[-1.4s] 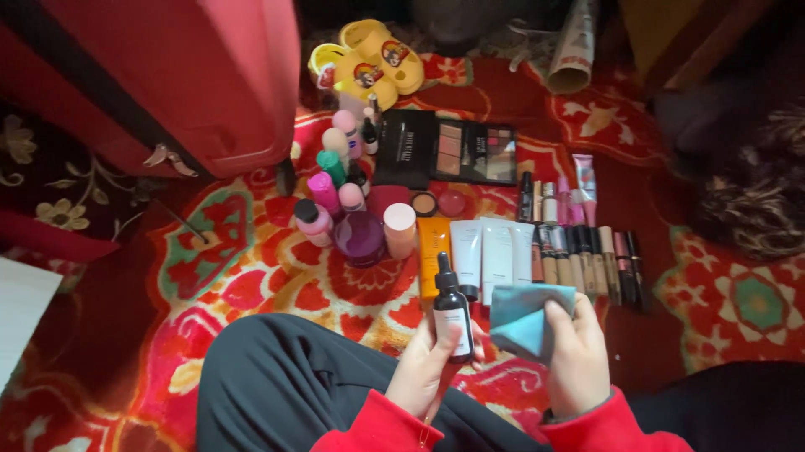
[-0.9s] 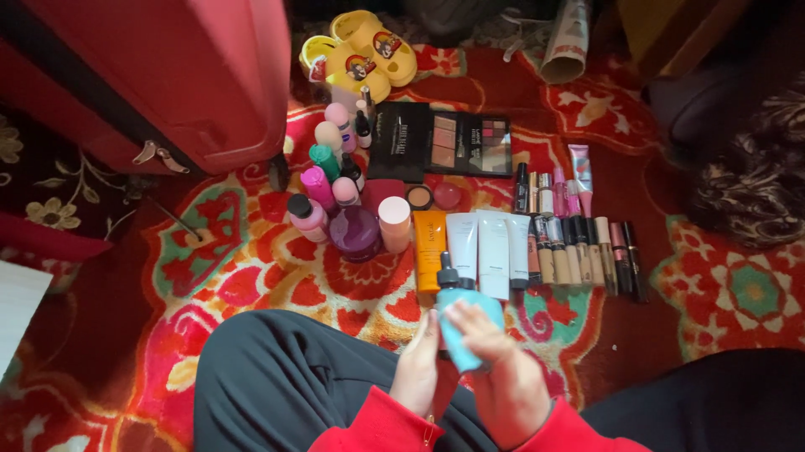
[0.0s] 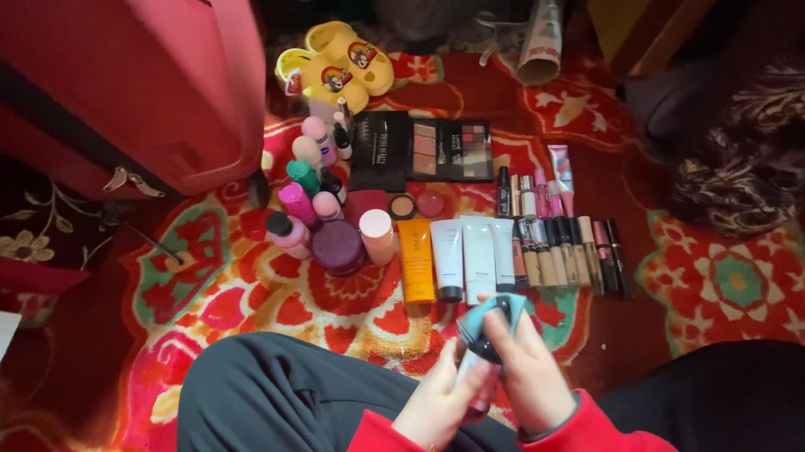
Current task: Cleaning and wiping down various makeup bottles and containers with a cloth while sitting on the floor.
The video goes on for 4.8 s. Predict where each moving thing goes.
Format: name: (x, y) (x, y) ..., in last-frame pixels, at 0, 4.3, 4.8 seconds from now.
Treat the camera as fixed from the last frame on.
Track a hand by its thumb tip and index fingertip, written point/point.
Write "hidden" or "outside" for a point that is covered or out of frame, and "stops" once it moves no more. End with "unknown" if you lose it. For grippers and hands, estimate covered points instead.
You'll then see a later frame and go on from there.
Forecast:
blue cleaning cloth: (493, 319) (547, 306) (495, 337)
dark dropper bottle with white label: (483, 349) (336, 155) (336, 155)
dark dropper bottle with white label: (332, 186) (359, 155) (463, 361)
left hand: (486, 366)/(481, 354) (342, 140)/(338, 138) (430, 306)/(432, 306)
right hand: (503, 311)/(483, 305) (534, 288)/(518, 283) (503, 298)/(453, 311)

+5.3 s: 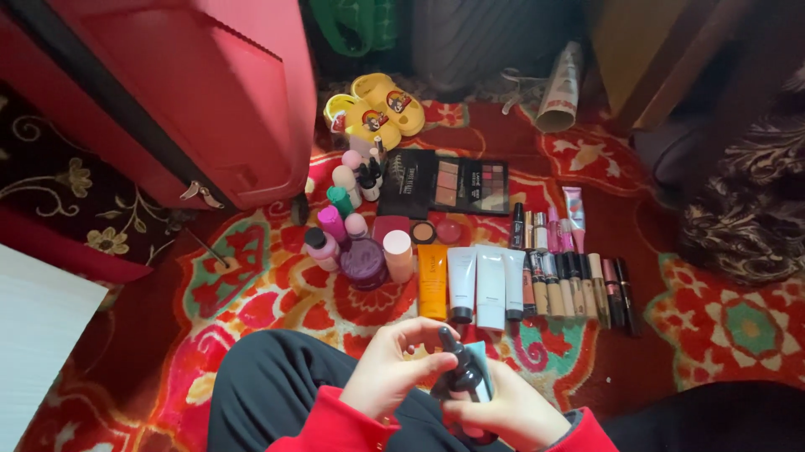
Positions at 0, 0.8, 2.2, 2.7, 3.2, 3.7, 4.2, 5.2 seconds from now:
blue cleaning cloth: (475, 367) (474, 366) (481, 351) (470, 353) (472, 358) (462, 363) (452, 375) (463, 350)
dark dropper bottle with white label: (467, 384) (466, 377) (461, 349) (456, 348) (465, 371) (449, 371) (451, 369) (445, 352)
left hand: (457, 357)/(457, 339) (448, 348)/(471, 335) (459, 335)/(460, 324) (461, 335)/(458, 330) (446, 342)/(459, 325) (432, 338)/(452, 324) (432, 331)/(453, 335) (440, 320)/(438, 319)
right hand: (444, 408)/(446, 395) (444, 388)/(441, 371) (450, 371)/(459, 329) (447, 372)/(462, 327) (459, 368)/(440, 361) (440, 386)/(435, 344) (443, 391)/(436, 364) (445, 386)/(458, 338)

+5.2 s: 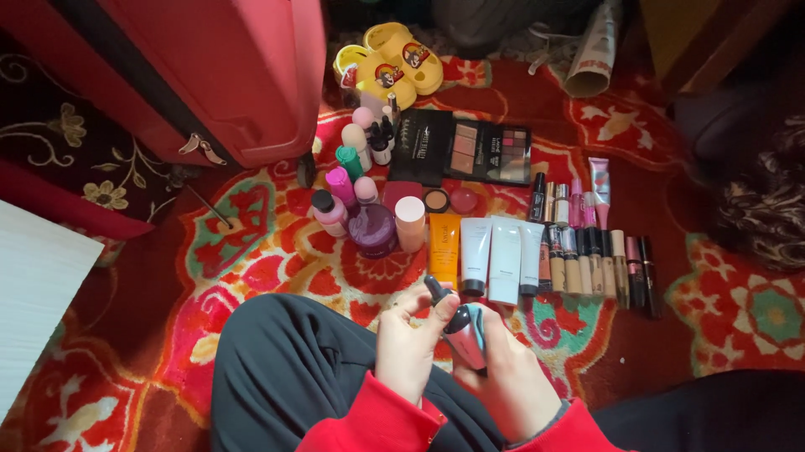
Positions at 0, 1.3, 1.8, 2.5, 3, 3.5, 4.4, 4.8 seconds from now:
blue cleaning cloth: (477, 326) (457, 359) (470, 324) (497, 305) (515, 300) (603, 331) (657, 287) (562, 307)
dark dropper bottle with white label: (459, 328) (466, 350) (455, 323) (477, 295) (503, 333) (515, 390) (520, 386) (472, 307)
left hand: (457, 295)/(454, 293) (441, 304)/(469, 301) (443, 290)/(447, 285) (486, 310)/(493, 281) (509, 333)/(496, 356) (515, 358)/(542, 410) (515, 354)/(546, 403) (469, 312)/(474, 291)
right hand: (456, 362)/(472, 314) (468, 363)/(455, 375) (450, 348)/(464, 292) (482, 334)/(502, 288) (563, 291)/(528, 263) (665, 268)/(644, 317) (647, 268)/(665, 295) (588, 288)/(568, 265)

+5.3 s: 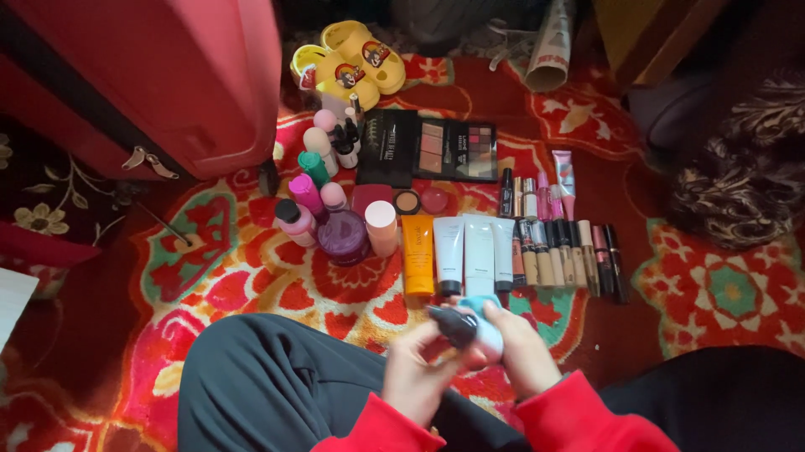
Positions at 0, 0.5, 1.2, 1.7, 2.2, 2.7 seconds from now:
blue cleaning cloth: (479, 306) (491, 304) (488, 318) (502, 301) (489, 313) (471, 328)
dark dropper bottle with white label: (469, 330) (457, 321) (445, 318) (480, 333) (491, 348) (461, 321)
left hand: (485, 354)/(473, 319) (451, 323)/(472, 308) (450, 321)/(456, 300) (500, 349)/(481, 313) (505, 363)/(491, 325) (420, 308)/(418, 282)
right hand: (486, 302)/(455, 302) (502, 332)/(498, 272) (493, 332)/(475, 285) (511, 294)/(471, 277) (504, 313)/(477, 289) (478, 316)/(467, 328)

